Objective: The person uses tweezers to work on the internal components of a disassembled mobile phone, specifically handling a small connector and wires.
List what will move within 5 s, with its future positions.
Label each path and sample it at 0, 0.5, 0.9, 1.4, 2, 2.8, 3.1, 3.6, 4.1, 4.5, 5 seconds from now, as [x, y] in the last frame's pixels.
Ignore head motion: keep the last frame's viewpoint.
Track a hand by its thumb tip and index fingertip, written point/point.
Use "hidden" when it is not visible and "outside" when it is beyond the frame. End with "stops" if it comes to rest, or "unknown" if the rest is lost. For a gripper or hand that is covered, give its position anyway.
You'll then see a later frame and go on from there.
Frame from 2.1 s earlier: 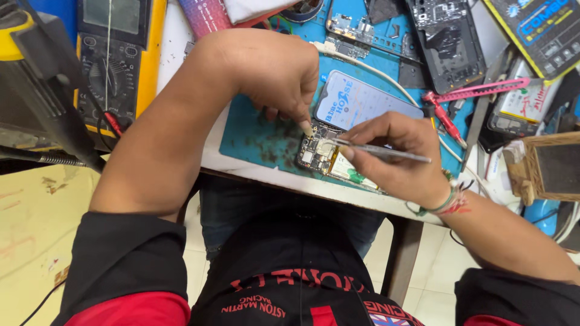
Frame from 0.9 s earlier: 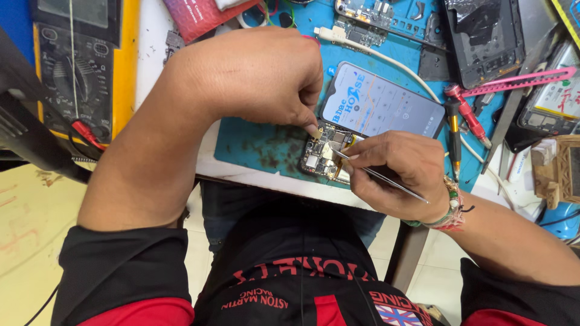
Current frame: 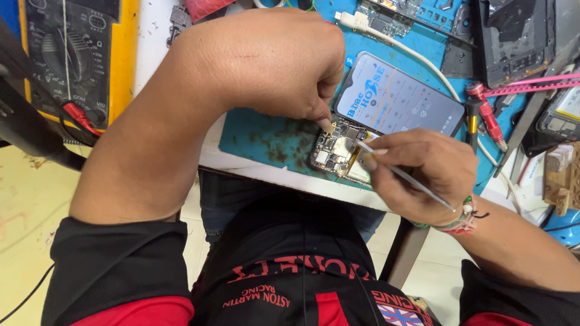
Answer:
curved metal tweezers: [402, 174] [398, 163] [394, 158] [394, 156] [392, 155] [401, 157] [403, 165] [392, 181] [408, 178] [411, 158] [433, 142]
right hand: [365, 157]/[380, 151] [367, 152]/[374, 137] [368, 149]/[373, 134] [369, 148]/[370, 135] [367, 147]/[368, 134] [375, 146]/[381, 127] [379, 154]/[385, 141] [366, 163]/[370, 156] [380, 160]/[377, 147] [380, 149]/[382, 138] [409, 127]/[443, 106]

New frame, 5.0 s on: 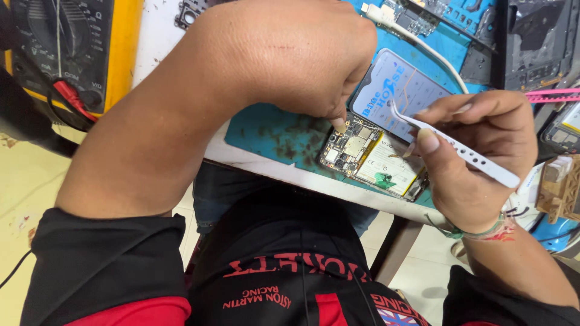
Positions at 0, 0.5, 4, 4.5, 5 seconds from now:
curved metal tweezers: [455, 148] [483, 114] [422, 140] stops
left hand: [335, 120]/[331, 102] [379, 107]/[376, 79] unknown
right hand: [430, 130]/[469, 111] [456, 115]/[473, 106] [390, 128]/[391, 119] stops

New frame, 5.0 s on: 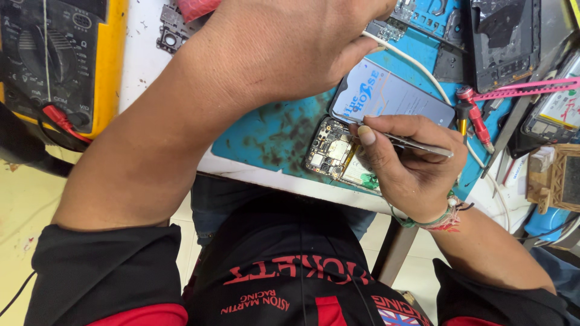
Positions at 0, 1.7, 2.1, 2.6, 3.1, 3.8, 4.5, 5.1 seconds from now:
curved metal tweezers: [399, 139] [395, 144] [395, 144] [393, 144] [393, 144] [388, 144] [384, 157] [374, 165]
left hand: [365, 40]/[375, 6] [331, 55]/[326, 47] [343, 52]/[338, 40] [342, 27]/[362, 18] [342, 22]/[356, 20] [357, 34]/[365, 17] [366, 36]/outside [370, 33]/outside
right hand: [368, 131]/[368, 124] [364, 136]/[366, 128] [363, 136]/[365, 127] [361, 134]/[364, 125] [361, 136]/[364, 125] [359, 136]/[364, 126] [363, 149]/[362, 135] [355, 162]/[357, 140]

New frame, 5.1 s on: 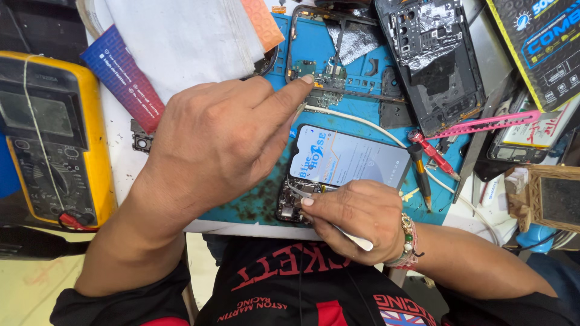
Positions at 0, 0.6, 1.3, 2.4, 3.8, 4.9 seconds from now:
curved metal tweezers: [330, 220] [326, 224] [324, 223] [336, 233] [327, 225] [334, 225]
left hand: [292, 116]/[307, 83] [291, 125]/[304, 84] [289, 124]/[301, 86] [326, 204]/[325, 162] [299, 134]/[287, 112] [294, 169]/[335, 137]

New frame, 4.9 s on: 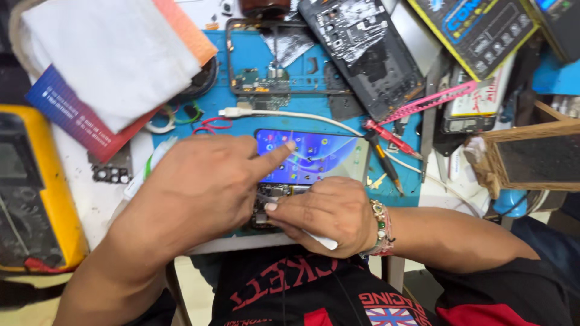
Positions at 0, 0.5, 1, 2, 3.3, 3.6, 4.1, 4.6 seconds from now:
left hand: [251, 181]/[284, 144] [222, 131]/[250, 97] [215, 130]/[218, 130] [214, 132]/[189, 143] [167, 128]/[152, 138] [166, 123]/[157, 119] [166, 125]/[151, 118] [171, 126]/[153, 104]

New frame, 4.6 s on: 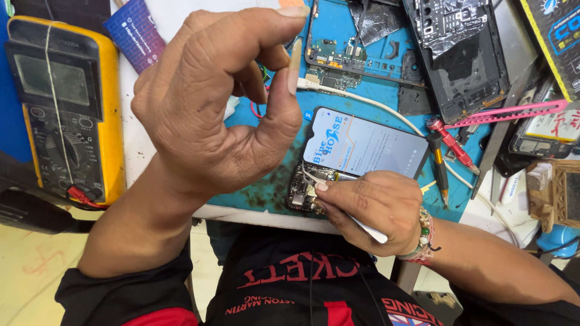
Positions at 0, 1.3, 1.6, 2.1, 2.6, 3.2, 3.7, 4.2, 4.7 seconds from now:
left hand: [274, 67]/[283, 30] [265, 80]/[295, 71] [280, 64]/[297, 55] [309, 39]/[297, 26] [292, 46]/[293, 26] [300, 46]/[298, 33] [302, 45]/[300, 34] [285, 60]/[299, 37] [278, 63]/[297, 34]

